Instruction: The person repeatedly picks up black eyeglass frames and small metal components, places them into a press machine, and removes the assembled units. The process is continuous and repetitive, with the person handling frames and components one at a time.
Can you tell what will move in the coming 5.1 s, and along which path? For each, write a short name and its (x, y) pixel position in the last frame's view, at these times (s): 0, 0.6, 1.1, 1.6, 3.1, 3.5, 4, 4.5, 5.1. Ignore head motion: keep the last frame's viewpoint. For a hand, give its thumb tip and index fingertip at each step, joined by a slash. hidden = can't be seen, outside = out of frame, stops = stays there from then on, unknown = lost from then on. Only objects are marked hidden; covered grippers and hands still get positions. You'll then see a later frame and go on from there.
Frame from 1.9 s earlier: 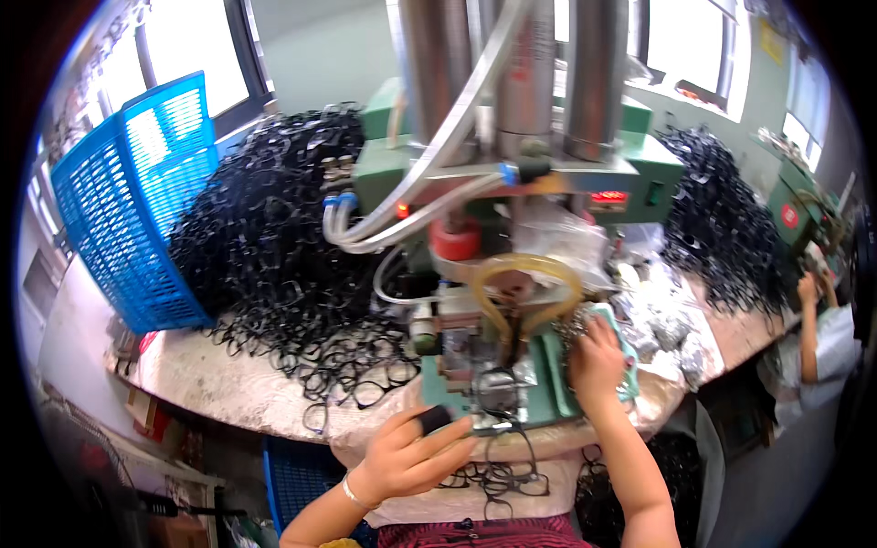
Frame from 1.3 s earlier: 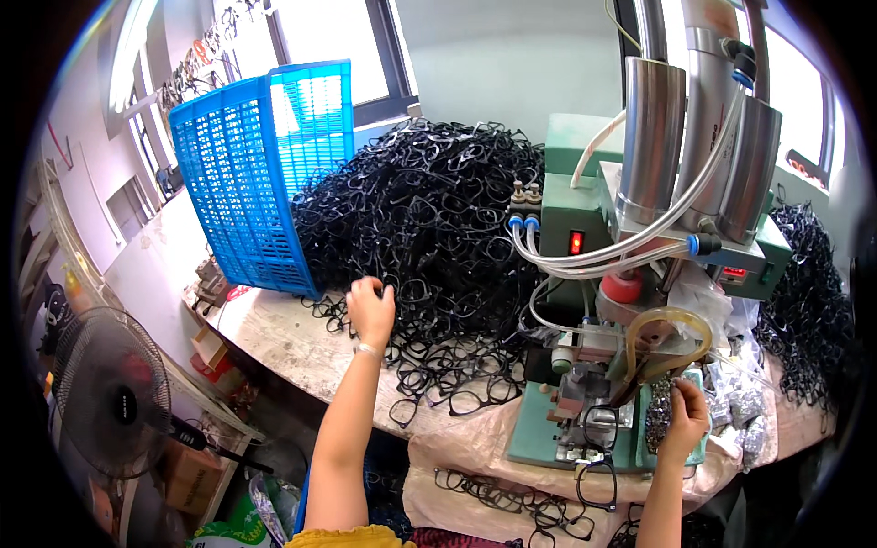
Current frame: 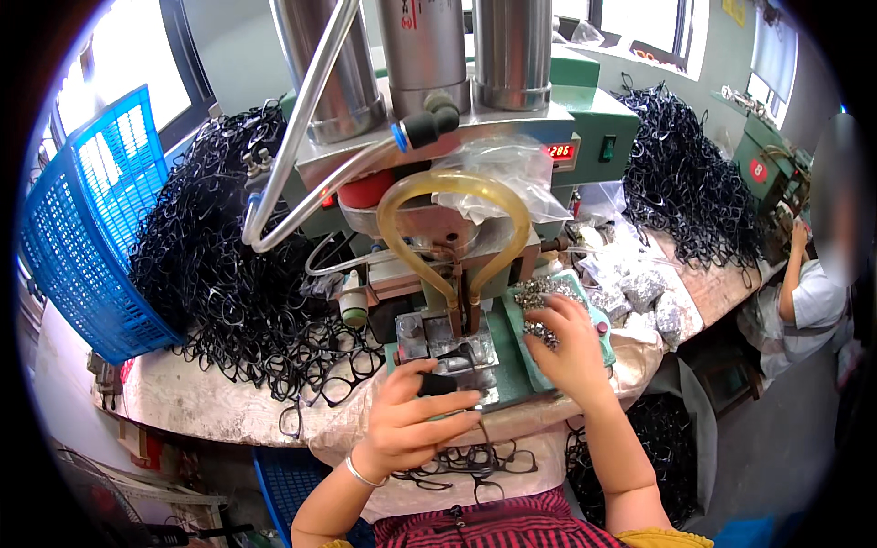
black eyeglass frame: hidden hidden hidden (262, 321) (471, 409) (471, 409) (471, 409) (471, 409) hidden
black eyeglass frame: hidden hidden hidden hidden hidden hidden (288, 361) (312, 386) (470, 404)
left hand: (463, 423)/(472, 417) (469, 447)/(474, 428) (270, 359)/(266, 360) (254, 311)/(262, 307) (440, 436)/(439, 415) (324, 364)/(318, 354) (304, 357)/(298, 344) (289, 376)/(315, 361) (479, 387)/(492, 403)
right hand: (529, 339)/(533, 317) (559, 312)/(560, 308) (539, 312)/(537, 303) (534, 346)/(533, 335) (527, 310)/(529, 306) (566, 303)/(564, 295) (549, 365)/(550, 355) (474, 344)/(491, 306) (552, 335)/(556, 328)

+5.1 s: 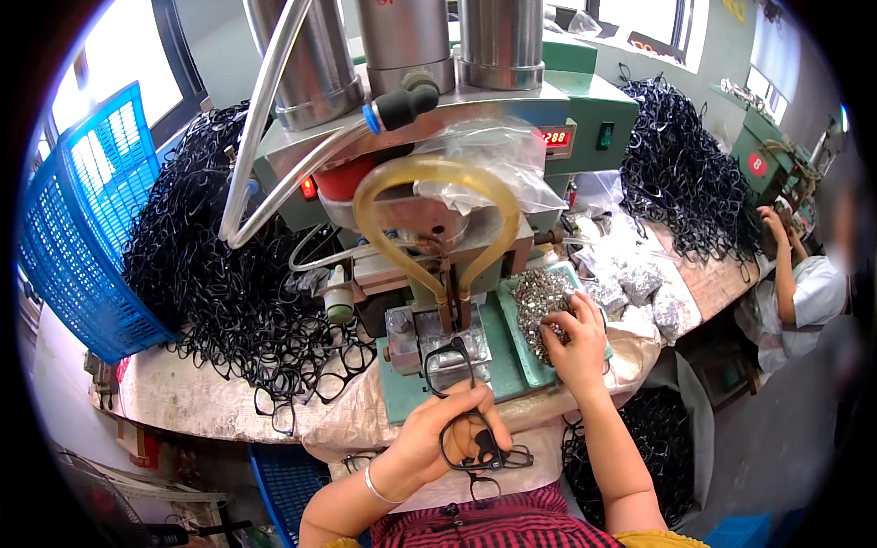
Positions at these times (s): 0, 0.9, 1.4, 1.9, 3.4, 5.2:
black eyeglass frame: hidden hidden (323, 358) (447, 509) (459, 402) (459, 411)
left hand: (471, 385)/(485, 401) (332, 351)/(321, 354) (312, 360)/(315, 357) (440, 493)/(446, 485) (449, 433)/(463, 417) (292, 331)/(291, 337)
right hand: (547, 329)/(550, 322) (549, 306)/(549, 299) (555, 332)/(558, 322) (551, 311)/(555, 306) (548, 332)/(550, 319) (492, 336)/(497, 322)

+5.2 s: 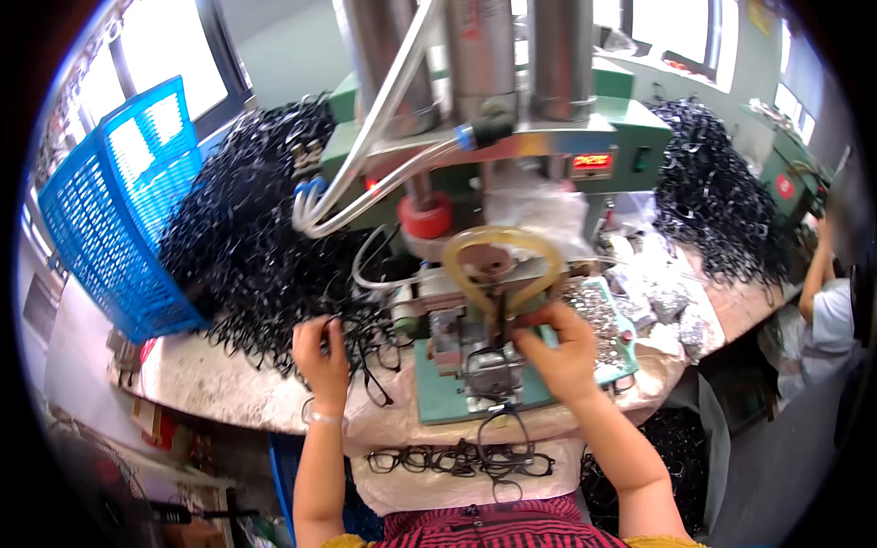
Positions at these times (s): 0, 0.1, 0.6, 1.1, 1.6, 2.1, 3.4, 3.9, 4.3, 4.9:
black eyeglass frame: (332, 342) (334, 378) (376, 371) (498, 407) (500, 411) (500, 411) hidden hidden hidden hidden
black eyeglass frame: hidden hidden hidden hidden hidden (324, 373) (498, 407) stops
left hand: (333, 326)/(331, 332) (328, 352)/(335, 359) (401, 358)/(405, 355) (495, 421)/(506, 412) (324, 394)/(325, 384) (328, 371)/(326, 369) (503, 393)/(517, 406) (395, 435)/(398, 435) (336, 327)/(333, 314) (344, 339)/(348, 342)
right hand: (529, 342)/(535, 329) (511, 341)/(523, 320) (507, 366)/(512, 328) (557, 338)/(560, 333) (601, 317)/(602, 310) (619, 368)/(622, 361) (581, 338)/(585, 332) (583, 328)/(585, 323) (575, 317)/(576, 310) (514, 336)/(524, 314)

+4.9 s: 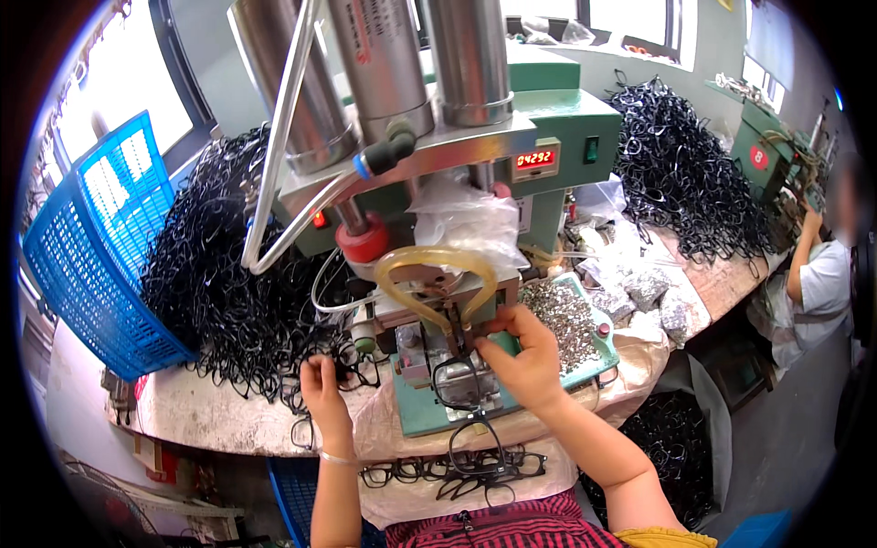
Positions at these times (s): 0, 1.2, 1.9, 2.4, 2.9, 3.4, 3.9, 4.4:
black eyeglass frame: (329, 371) (487, 411) (467, 417) (467, 417) hidden hidden hidden hidden
black eyeglass frame: hidden hidden (323, 390) (333, 369) (318, 357) (478, 413) (321, 445) (321, 445)
left hand: (324, 359)/(329, 361) (468, 442)/(476, 425) (312, 391)/(314, 383) (326, 365)/(330, 359) (328, 370)/(331, 359) (462, 433)/(480, 419) outside outside
right hand: (483, 342)/(491, 319) (549, 317)/(547, 311) (565, 339)/(564, 330) (487, 340)/(490, 318) (467, 360)/(477, 314) (563, 340)/(566, 333) (572, 332)/(568, 327) (581, 335)/(579, 328)

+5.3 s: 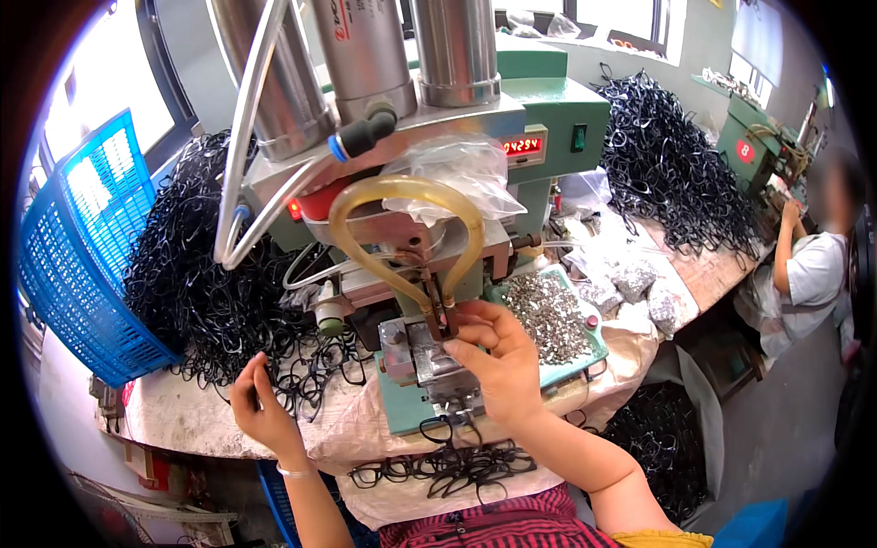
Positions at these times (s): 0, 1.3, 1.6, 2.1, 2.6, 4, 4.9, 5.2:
black eyeglass frame: (271, 384) (457, 415) (457, 415) (457, 415) hidden hidden hidden hidden
black eyeglass frame: hidden hidden hidden (317, 393) (359, 434) (483, 404) hidden hidden
black eyeglass frame: hidden hidden hidden hidden hidden hidden (281, 362) (462, 413)
left hand: (261, 369)/(265, 378) (308, 352)/(299, 354) (311, 362)/(307, 366) (310, 372)/(316, 377) (386, 438)/(392, 437) (286, 346)/(283, 339) (280, 331)/(310, 326) (461, 401)/(475, 414)
right hand: (450, 348)/(462, 308) (535, 304)/(534, 298) (584, 348)/(585, 341) (465, 342)/(470, 320) (457, 365)/(462, 322) (581, 332)/(582, 327) (458, 348)/(478, 293) (537, 331)/(540, 316)

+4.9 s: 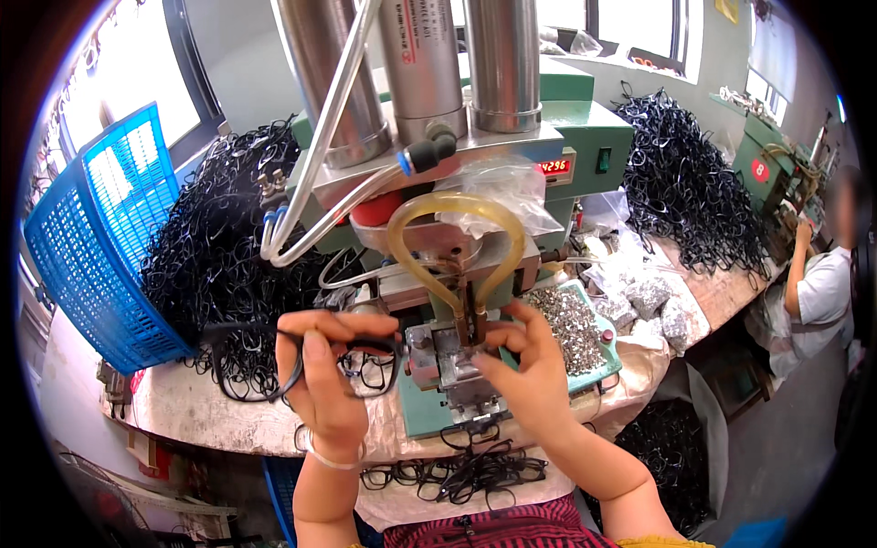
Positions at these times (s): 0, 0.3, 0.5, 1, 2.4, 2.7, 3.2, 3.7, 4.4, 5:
black eyeglass frame: (304, 362) (476, 421) (479, 418) (505, 416) hidden hidden hidden hidden hidden hidden
black eyeglass frame: hidden hidden hidden hidden (347, 354) (473, 416) (478, 416) (478, 417) (478, 417) hidden
black eyeglass frame: hidden hidden hidden hidden hidden hidden hidden hidden (322, 357) (309, 375)
left hand: (315, 330)/(343, 327) (479, 406)/(493, 419) (484, 398)/(497, 410) (311, 444)/(305, 438) (373, 335)/(356, 352) (521, 455)/(491, 457) (519, 454)/(500, 437) (295, 380)/(290, 374) (307, 348)/(315, 335) (327, 372)/(358, 377)
right hand: (479, 355)/(499, 303) (552, 343)/(556, 328) (558, 338)/(561, 332) (588, 339)/(592, 326) (475, 352)/(493, 311) (517, 355)/(513, 332) (544, 335)/(543, 325) (556, 324)/(556, 319) (506, 347)/(505, 337) (480, 367)/(492, 319)

